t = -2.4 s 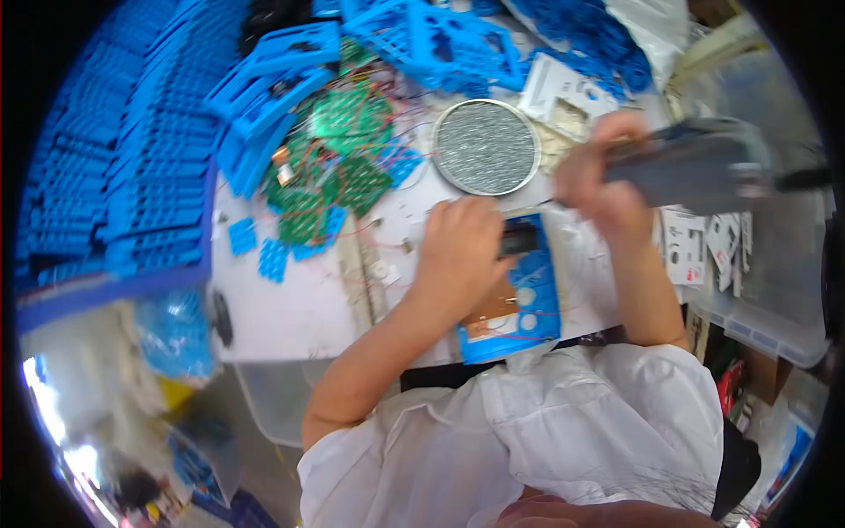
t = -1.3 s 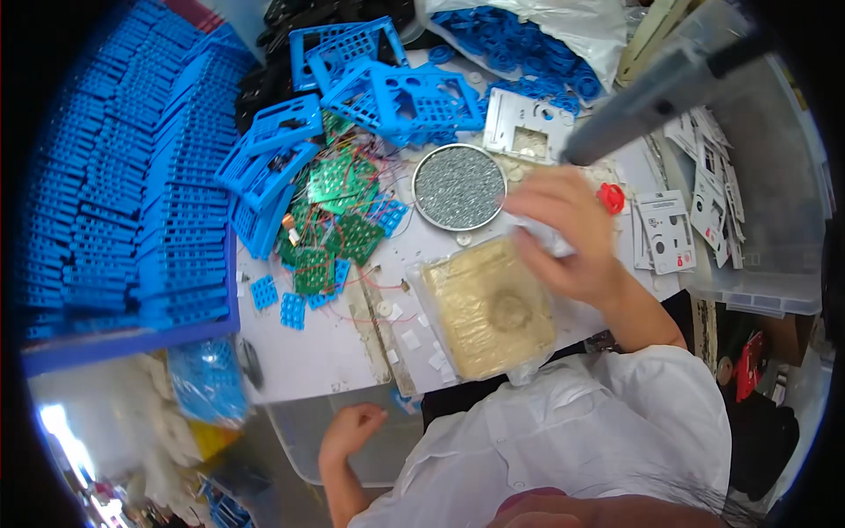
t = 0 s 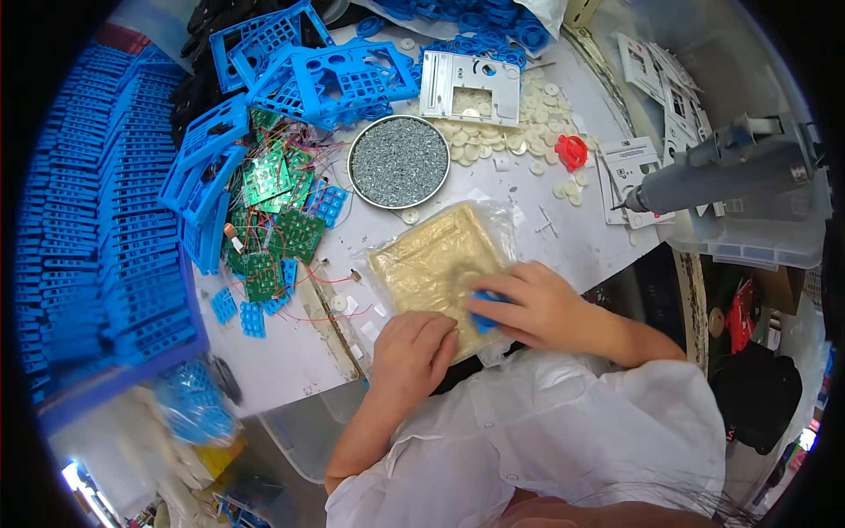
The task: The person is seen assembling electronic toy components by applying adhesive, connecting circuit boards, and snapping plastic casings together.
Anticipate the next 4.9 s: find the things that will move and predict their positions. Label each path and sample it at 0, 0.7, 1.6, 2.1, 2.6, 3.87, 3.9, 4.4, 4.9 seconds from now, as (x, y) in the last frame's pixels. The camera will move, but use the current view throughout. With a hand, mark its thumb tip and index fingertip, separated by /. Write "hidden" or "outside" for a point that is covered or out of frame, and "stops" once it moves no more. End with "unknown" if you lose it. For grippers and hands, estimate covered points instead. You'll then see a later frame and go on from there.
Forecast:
round blue knob: (486, 309) (466, 287) (474, 295) (468, 291) (470, 290) (477, 279) stops
blue plastic casing panel: hidden hidden hidden hidden hidden (202, 181) (210, 178) (127, 209) (297, 257)
white printed faceplate: hidden hidden hidden hidden hidden (662, 61) (668, 63) (692, 123) (349, 253)
left hand: (450, 334)/(450, 323) (463, 322)/(466, 305) (463, 327)/(466, 301) (467, 344)/(468, 306) (465, 339)/(469, 305) (170, 186)/(178, 208) (166, 187)/(174, 208) (132, 250)/(133, 247) (320, 341)/(323, 298)
right hand: (505, 325)/(475, 299) (495, 310)/(489, 301) (485, 291)/(474, 279) (632, 178)/(630, 159) (562, 110)/(561, 99) (687, 75)/(687, 58) (693, 82)/(691, 63) (732, 172)/(727, 125) (373, 350)/(328, 316)

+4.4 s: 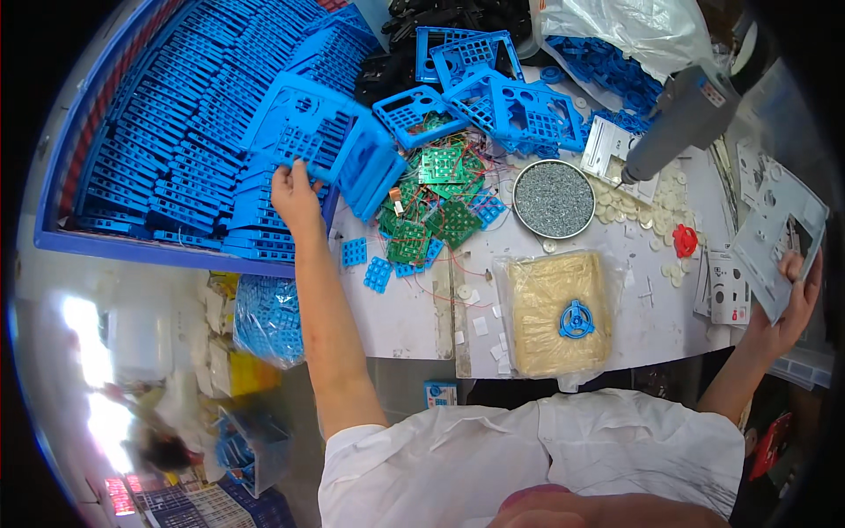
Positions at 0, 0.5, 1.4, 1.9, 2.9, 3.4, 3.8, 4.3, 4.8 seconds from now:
blue plastic casing panel: (306, 129) (458, 234) (527, 280) (539, 273) (528, 290) (527, 301) (527, 305) (531, 307) (529, 316)
white printed faceplate: (779, 238) (514, 245) (511, 307) (498, 301) (524, 308) (525, 323) (526, 328) (527, 331) (526, 338)
left hand: (298, 163)/(296, 162) (449, 305)/(464, 275) (485, 340)/(484, 296) (479, 324)/(457, 283) (486, 317)/(461, 278) (491, 339)/(462, 299) (492, 347)/(461, 304) (497, 355)/(462, 310) (496, 369)/(457, 323)
right hand: (798, 286)/(805, 245) (497, 325)/(482, 281) (565, 299)/(556, 262) (574, 280)/(551, 274) (560, 314)/(558, 270) (570, 339)/(557, 279) (565, 342)/(558, 282) (566, 337)/(553, 288) (558, 329)/(546, 296)

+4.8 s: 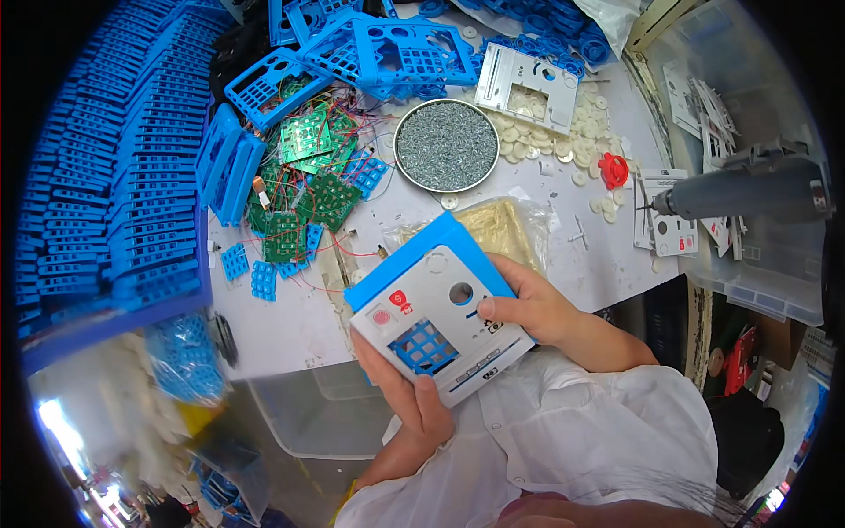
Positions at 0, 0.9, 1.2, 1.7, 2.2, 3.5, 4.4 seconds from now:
blue plastic casing panel: (438, 297) (514, 305) (485, 303) (487, 279) (473, 278) (474, 269) (474, 269)
white printed faceplate: (441, 325) (497, 320) (477, 307) (480, 282) (465, 276) hidden hidden
left hand: (415, 371)/(355, 326) (419, 302)/(414, 260) (422, 331)/(435, 311) (432, 328)/(448, 304) (467, 360)/(474, 319) (498, 343)/(494, 344) (480, 325)/(500, 294)
right hand: (477, 308)/(454, 265) (538, 293)/(522, 252) (525, 309)/(513, 293) (553, 293)/(516, 274) (541, 306)/(505, 280) (514, 329)/(523, 321) (511, 283)/(524, 274)

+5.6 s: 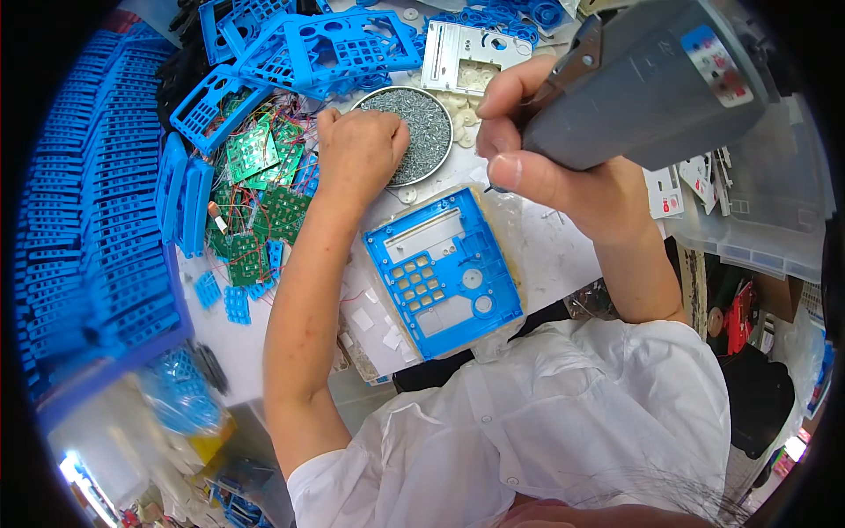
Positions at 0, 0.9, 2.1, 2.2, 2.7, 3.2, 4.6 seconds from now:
gray electric screwdriver: (640, 90) (691, 322) (621, 252) (626, 264) (613, 276) (658, 86) (640, 99)
blue rubber keypad: (238, 305) (238, 305) (238, 305) (238, 305) (238, 305) (238, 305) (456, 303)
left hand: (401, 131)/(390, 141) (479, 325)/(479, 309) (478, 319)/(470, 291) (475, 321)/(468, 291) (474, 320)/(468, 292) (344, 313)/(329, 303) (428, 384)/(424, 346)
right hand: (488, 173)/(483, 96) (548, 383)/(550, 335) (507, 312)/(478, 258) (507, 314)/(488, 274) (490, 310)/(484, 280) (595, 96)/(600, 26) (461, 320)/(445, 300)

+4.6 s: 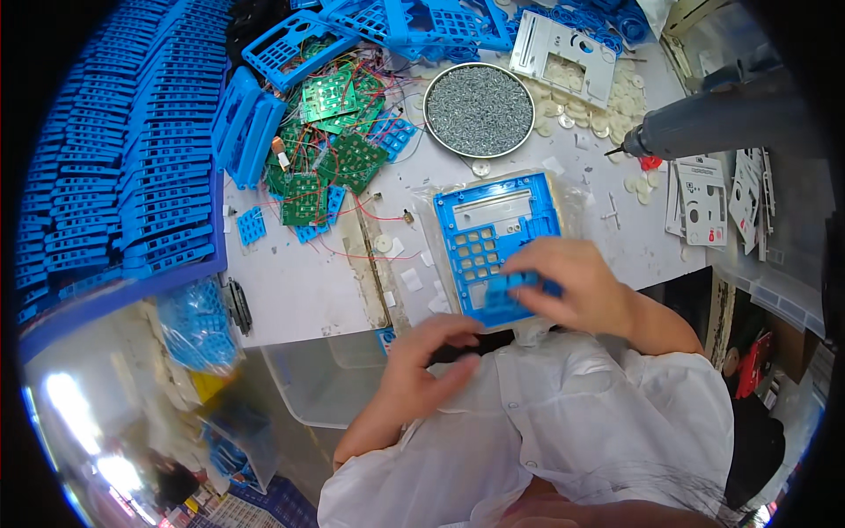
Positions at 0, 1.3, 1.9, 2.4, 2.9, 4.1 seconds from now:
blue rubber keypad: (510, 281) hidden hidden (483, 258) stops
green and brown circuit board with wires: (305, 201) (305, 201) (198, 286) (412, 283) (371, 281) (333, 251)
left hand: (466, 357)/(472, 318) (317, 239)/(303, 233) (217, 275)/(207, 287) (386, 322)/(364, 301) (361, 282)/(360, 246) (303, 260)/(320, 226)
right hand: (514, 297)/(505, 274) (486, 339)/(464, 255) (484, 326)/(452, 262) (428, 286)/(400, 264) (463, 223)/(441, 225) (430, 289)/(404, 284)

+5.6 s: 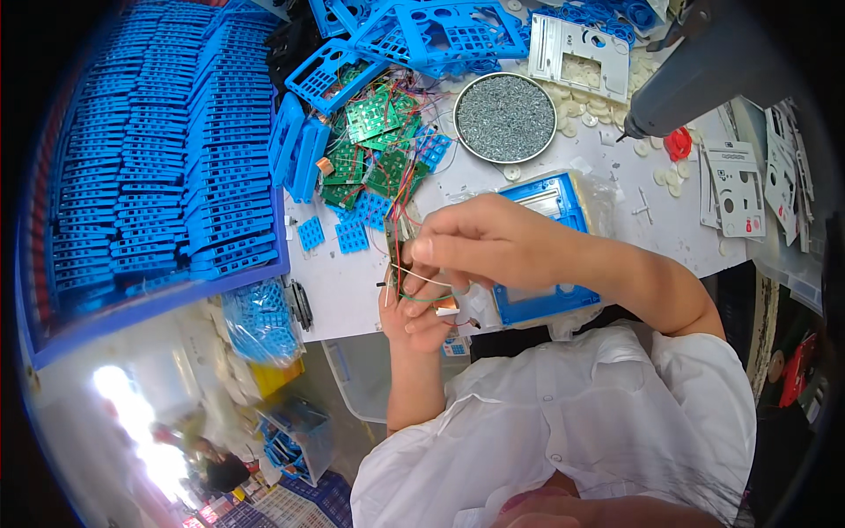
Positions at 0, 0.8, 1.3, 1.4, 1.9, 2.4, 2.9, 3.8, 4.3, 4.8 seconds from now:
green and brown circuit board with wires: (395, 261) (378, 273) (418, 277) (410, 278) (562, 371) (546, 299) (522, 258) (520, 252) stops
left hand: (389, 255)/(400, 272) (358, 283)/(363, 248) (393, 287)/(401, 253) (386, 288)/(395, 253) (539, 375)/(549, 343) (532, 346)/(538, 301) (515, 350)/(514, 293) (516, 310)/(516, 272) stops
right hand: (418, 261)/(421, 278) (542, 278)/(549, 276) (497, 310)/(479, 261) (513, 318)/(502, 281) (613, 404)/(548, 320) (551, 290)/(545, 274) (521, 251)/(532, 236) (538, 245)/(527, 187) (547, 317)/(531, 259) (549, 313)/(530, 250)

